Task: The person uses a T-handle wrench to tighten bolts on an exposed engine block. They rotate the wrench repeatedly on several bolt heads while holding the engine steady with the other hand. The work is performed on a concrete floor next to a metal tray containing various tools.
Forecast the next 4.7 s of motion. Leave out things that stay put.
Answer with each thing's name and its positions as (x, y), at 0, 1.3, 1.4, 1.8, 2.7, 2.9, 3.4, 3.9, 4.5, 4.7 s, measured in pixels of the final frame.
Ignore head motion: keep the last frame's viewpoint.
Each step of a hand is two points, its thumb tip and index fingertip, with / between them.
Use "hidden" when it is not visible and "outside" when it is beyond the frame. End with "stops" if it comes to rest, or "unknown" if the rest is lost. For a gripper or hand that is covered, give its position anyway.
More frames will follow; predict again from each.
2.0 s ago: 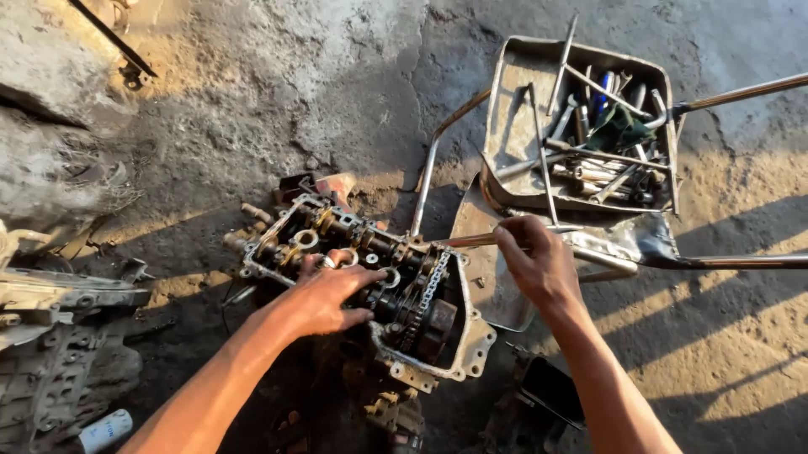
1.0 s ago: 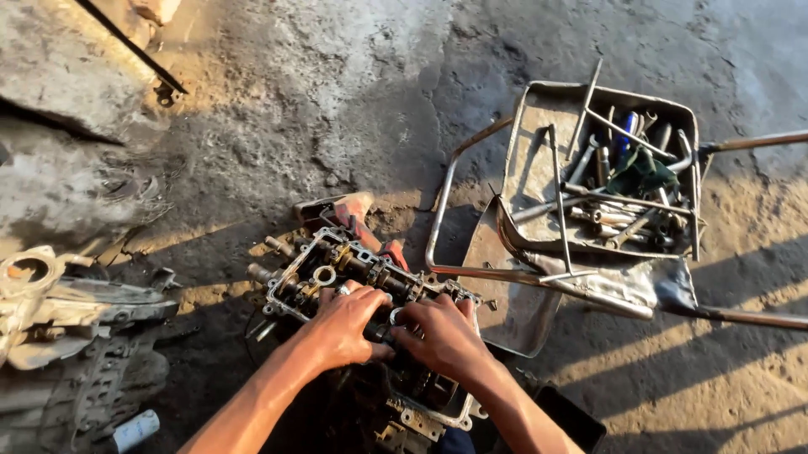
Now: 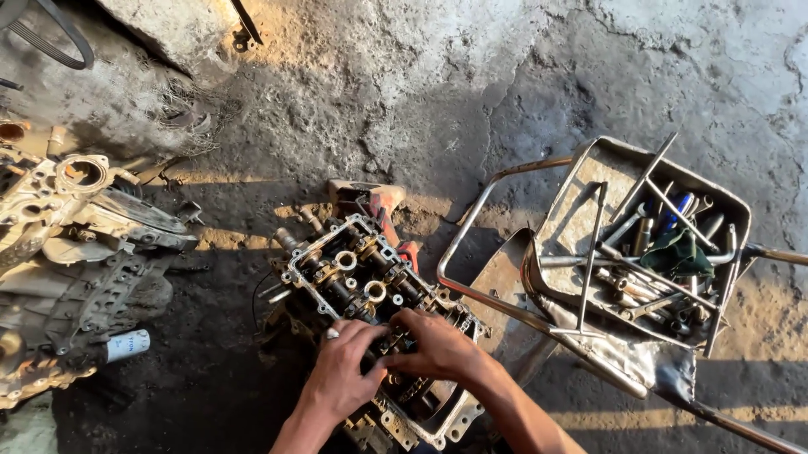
left hand: (384, 361)/(384, 327) (379, 353)/(379, 334) (383, 350)/(384, 335) (397, 347)/(384, 331) (383, 355)/(379, 333) (384, 354)/(382, 328) (387, 356)/(374, 311) (388, 354)/(371, 306) (382, 349)/(367, 301) (345, 332)/(364, 285)
right hand: (380, 363)/(390, 327) (396, 337)/(398, 337) (393, 339)/(390, 331) (390, 334)/(390, 332) (396, 337)/(395, 332) (395, 340)/(384, 329) (389, 333)/(399, 340) (400, 336)/(394, 336) (385, 355)/(383, 337) (379, 333)/(385, 329)

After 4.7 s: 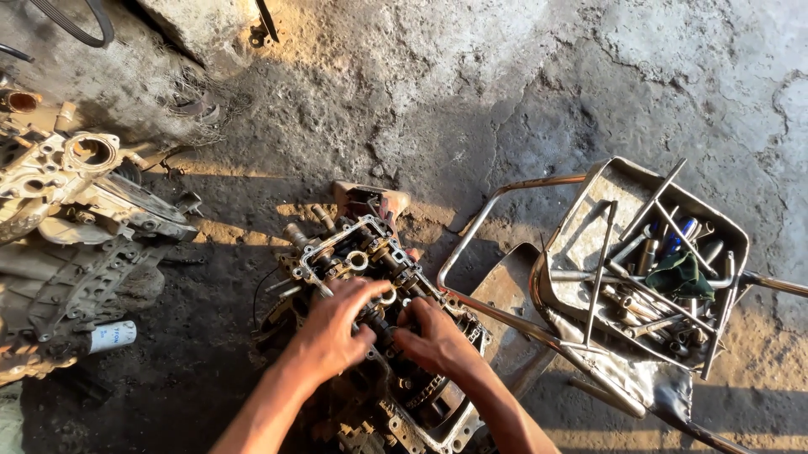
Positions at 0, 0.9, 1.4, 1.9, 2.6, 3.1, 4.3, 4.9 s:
left hand: (364, 330)/(387, 283) (343, 261)/(343, 255) (315, 265)/(333, 257) (321, 271)/(352, 252) (343, 274)/(324, 266) (335, 275)/(336, 262) (340, 276)/(323, 264) (336, 267)/(320, 256)
right hand: (398, 334)/(403, 330) (339, 293)/(373, 283) (377, 273)/(380, 281) (345, 277)/(352, 265) (345, 264)/(349, 260) (344, 260)/(344, 254) (344, 262)/(344, 245) (347, 260)/(341, 253)

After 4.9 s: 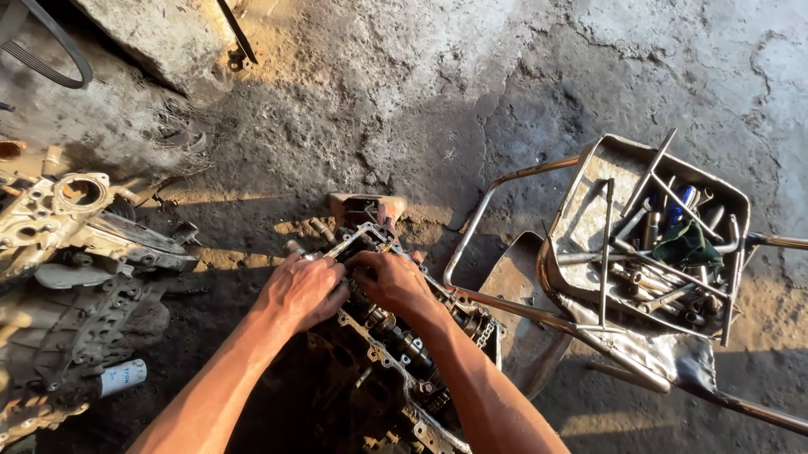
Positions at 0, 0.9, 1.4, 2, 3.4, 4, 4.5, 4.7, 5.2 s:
handful of short oily bolts: hidden hidden hidden hidden hidden hidden (499, 375) (568, 392) (528, 362)
left hand: (340, 284)/(323, 274) (332, 265)/(330, 283) (333, 268)/(336, 271) (334, 290)/(329, 284) (337, 287)/(332, 263) (356, 298)/(347, 264) (436, 361)/(423, 311) (422, 358)/(416, 328) (422, 354)/(417, 334)
right hand: (351, 276)/(344, 269) (352, 276)/(341, 268) (346, 277)/(348, 268) (348, 279)/(350, 271) (346, 282)/(345, 271) (357, 265)/(360, 278) (499, 339)/(487, 338) (577, 361)/(572, 365) (514, 358)/(518, 357)

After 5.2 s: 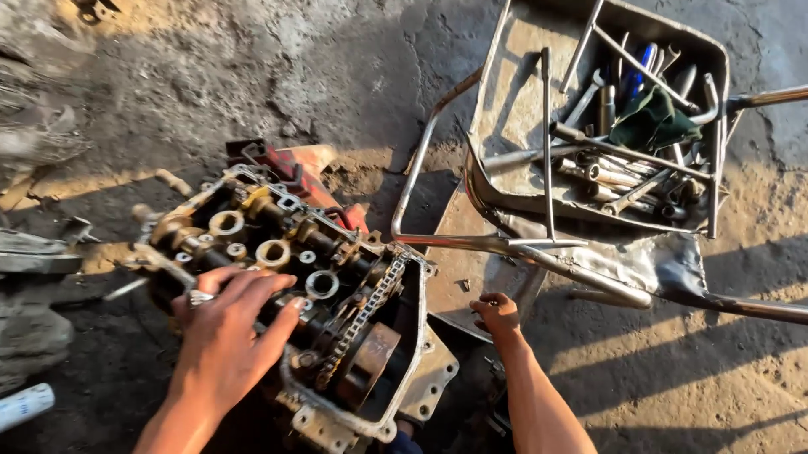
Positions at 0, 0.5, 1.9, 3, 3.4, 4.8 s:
handful of short oily bolts: (490, 304) (477, 293) stops
few small dark bolts: hidden hidden hidden (229, 101) (319, 131) hidden
left hand: (290, 306)/(291, 282) (310, 281)/(303, 275) (269, 234)/(264, 195) (221, 105)/(231, 104) (253, 126)/(270, 160) (341, 261)/(345, 249)
right hand: (472, 302)/(478, 300) (475, 294)/(473, 299) (242, 225)/(269, 196) (238, 102)/(244, 129) (282, 139)/(305, 139) (540, 256)/(549, 246)

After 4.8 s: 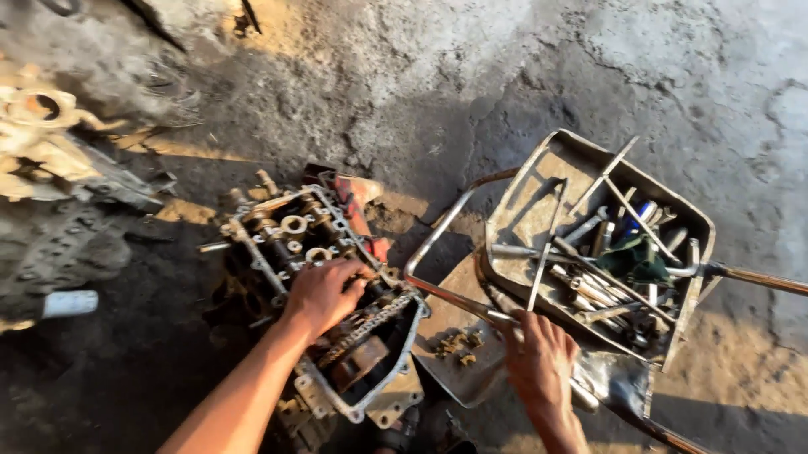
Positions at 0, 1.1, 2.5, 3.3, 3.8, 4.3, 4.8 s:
steel T-handle wrench: (544, 259) (403, 210) (408, 217) (420, 232) (390, 202) (411, 210) (413, 197)
left hand: (363, 284)/(368, 275) (366, 276)/(369, 266) (324, 88)/(345, 127) (384, 346)/(359, 321) (377, 337)/(358, 318) (412, 236)/(409, 237) (413, 220)/(412, 220)
right hand: (500, 326)/(510, 321) (472, 119)/(455, 138) (479, 158)/(494, 168) (367, 167)/(358, 175) (431, 114)/(420, 91) (411, 116)/(395, 72) (378, 149)/(392, 136)

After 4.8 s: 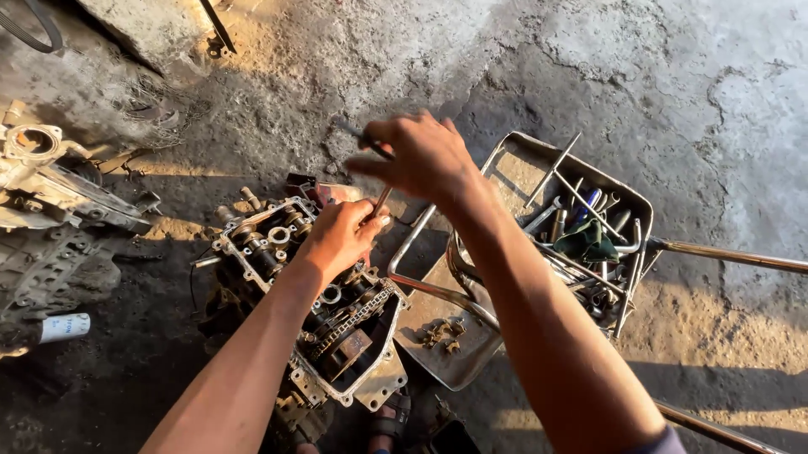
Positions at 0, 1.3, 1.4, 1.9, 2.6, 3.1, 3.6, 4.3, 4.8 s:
left hand: (381, 223)/(381, 223) (398, 185)/(400, 176) (391, 183)/(391, 197) (406, 196)/(402, 209) (404, 194)/(407, 195) (406, 184)/(404, 175) (414, 182)/(409, 202) (394, 199)/(404, 192) (372, 251)/(375, 254)
right hand: (345, 169)/(357, 157) (358, 138)/(401, 196) (381, 129)/(424, 189) (370, 141)/(394, 190) (446, 137)/(446, 161) (376, 143)/(394, 174) (384, 132)/(390, 169) (390, 171)/(397, 169) (394, 146)/(412, 163)

